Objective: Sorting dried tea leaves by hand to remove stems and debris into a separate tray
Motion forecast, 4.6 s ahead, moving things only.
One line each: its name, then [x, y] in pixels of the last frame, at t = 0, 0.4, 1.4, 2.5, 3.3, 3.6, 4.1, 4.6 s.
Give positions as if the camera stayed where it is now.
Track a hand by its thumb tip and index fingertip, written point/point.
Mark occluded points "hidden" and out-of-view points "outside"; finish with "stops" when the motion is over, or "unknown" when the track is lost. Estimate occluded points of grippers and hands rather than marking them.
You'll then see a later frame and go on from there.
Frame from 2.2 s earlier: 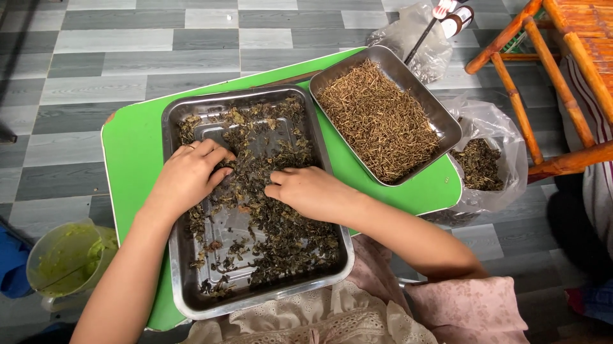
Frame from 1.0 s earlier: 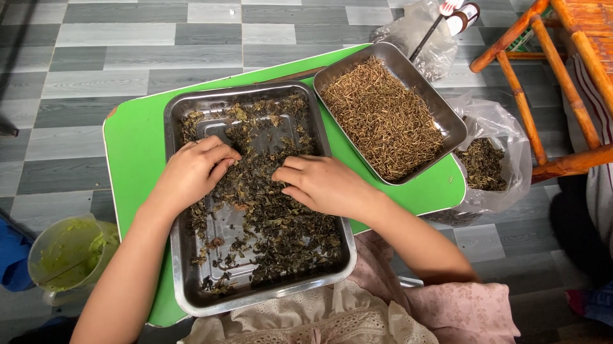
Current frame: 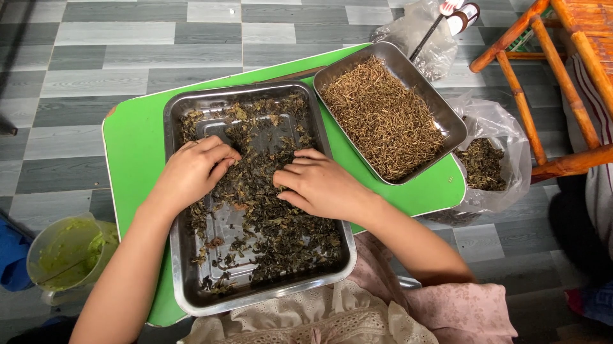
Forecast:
left hand: [232, 163]/[234, 161] [232, 163]/[234, 162] [233, 164]/[234, 161] [235, 166]/[237, 162] [236, 167]/[237, 164] [237, 167]/[238, 164] [237, 168]/[238, 165] [239, 173]/[239, 165]
right hand: [281, 196]/[276, 183] [279, 194]/[284, 193] [281, 192]/[280, 188] [280, 186]/[278, 186] [281, 185]/[274, 187] [281, 185]/[274, 186] [280, 185]/[274, 186] [270, 175]/[259, 172]

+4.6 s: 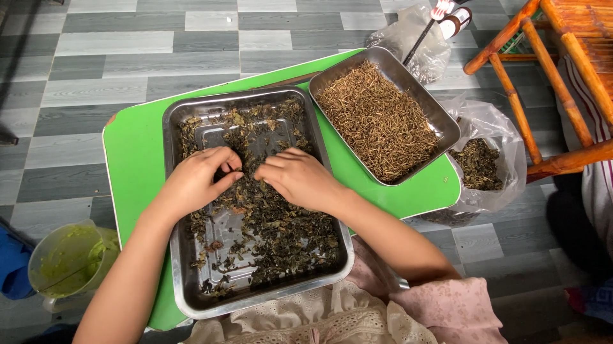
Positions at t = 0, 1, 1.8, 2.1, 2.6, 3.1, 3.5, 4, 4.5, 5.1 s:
left hand: [237, 177]/[237, 169] [247, 177]/[245, 173] [250, 179]/[251, 175] [238, 167]/[244, 163] [237, 166]/[244, 161] [239, 172]/[242, 164] [238, 171]/[240, 167] stops
right hand: [267, 178]/[256, 176] [256, 172]/[253, 168] [257, 175]/[253, 176] [283, 216]/[273, 176] [266, 208]/[252, 206] [255, 199]/[254, 192] [254, 189]/[252, 182] stops

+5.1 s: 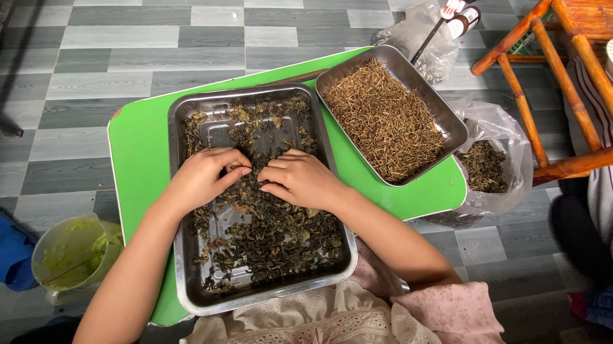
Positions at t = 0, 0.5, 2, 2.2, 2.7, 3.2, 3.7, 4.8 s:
left hand: [245, 170]/[248, 167] [244, 168]/[249, 166] [243, 167]/[250, 163] [242, 167]/[248, 165] [243, 171]/[247, 170] [243, 170]/[249, 167] [267, 207]/[272, 195] [248, 190]/[255, 183]
right hand: [263, 185]/[261, 180] [262, 185]/[262, 181] [262, 186]/[265, 181] [262, 185]/[264, 180] [263, 185]/[264, 181] [262, 183]/[264, 183] [303, 178]/[295, 175] [301, 230]/[295, 215]

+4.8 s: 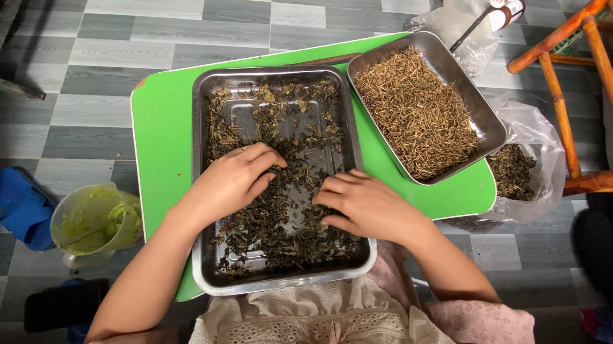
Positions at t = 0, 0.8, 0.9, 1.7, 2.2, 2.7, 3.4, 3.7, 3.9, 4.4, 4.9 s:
loose dried tea leaves: [280, 187] [282, 184] [282, 184] [295, 183] [297, 184] [277, 170] [293, 174] [292, 174] [291, 177] stops
left hand: [272, 176]/[280, 168] [266, 182]/[269, 171] [271, 178]/[272, 170] [285, 188]/[281, 186] [286, 184]/[286, 181] [288, 266]/[295, 256] [276, 200]/[280, 188] [281, 193]/[284, 178] [278, 195]/[280, 176] [273, 187]/[275, 182] [285, 186]/[283, 180]
right hand: [323, 222]/[318, 205] [339, 226]/[327, 218] [330, 220]/[325, 213] [325, 217]/[325, 216] [325, 217]/[324, 218] [329, 247]/[322, 239] [342, 211]/[326, 208] [316, 204]/[306, 183] [311, 200]/[294, 172] [304, 175]/[297, 171] [299, 179]/[293, 171]

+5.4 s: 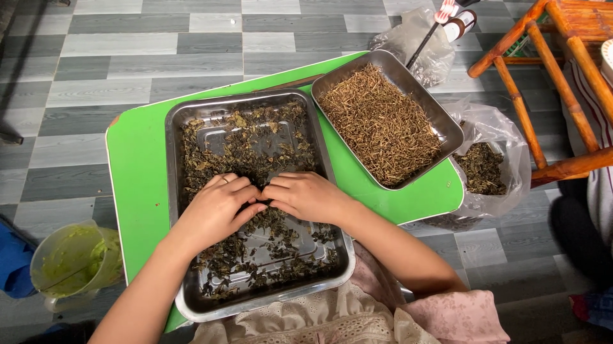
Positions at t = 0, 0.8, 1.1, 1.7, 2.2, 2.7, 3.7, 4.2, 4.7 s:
loose dried tea leaves: [262, 201] [262, 199] [262, 199] [262, 199] [263, 199] [263, 199] [263, 200] [262, 199] [248, 203]
left hand: [259, 207]/[257, 202] [253, 209]/[252, 199] [251, 207]/[254, 199] [251, 206]/[251, 201] [253, 203]/[249, 203] [256, 201]/[254, 198] [257, 200]/[255, 196] [255, 196]/[254, 194] [214, 190]/[217, 170]
right hand: [271, 203]/[265, 198] [270, 207]/[268, 191] [272, 203]/[269, 195] [273, 203]/[273, 196] [274, 201]/[271, 196] [275, 198]/[269, 194] [271, 197]/[272, 195] [272, 196]/[270, 194] [228, 187]/[221, 158]

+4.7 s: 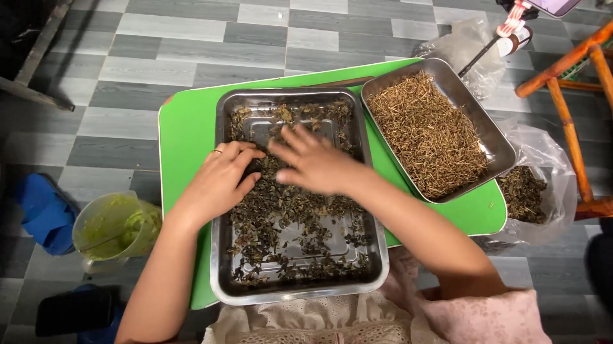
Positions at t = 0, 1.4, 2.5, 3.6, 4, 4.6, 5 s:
left hand: [257, 179]/[261, 159] [233, 161]/[247, 149] [247, 164]/[247, 160] [256, 171]/[256, 166] [262, 165]/[256, 163] [279, 167]/[277, 157] [281, 168]/[285, 154]
right hand: [275, 178]/[269, 149] [294, 167]/[254, 168] [275, 158]/[278, 158] [280, 158]/[278, 161] [291, 160]/[288, 158] [288, 162]/[290, 163] [294, 171]/[295, 169]

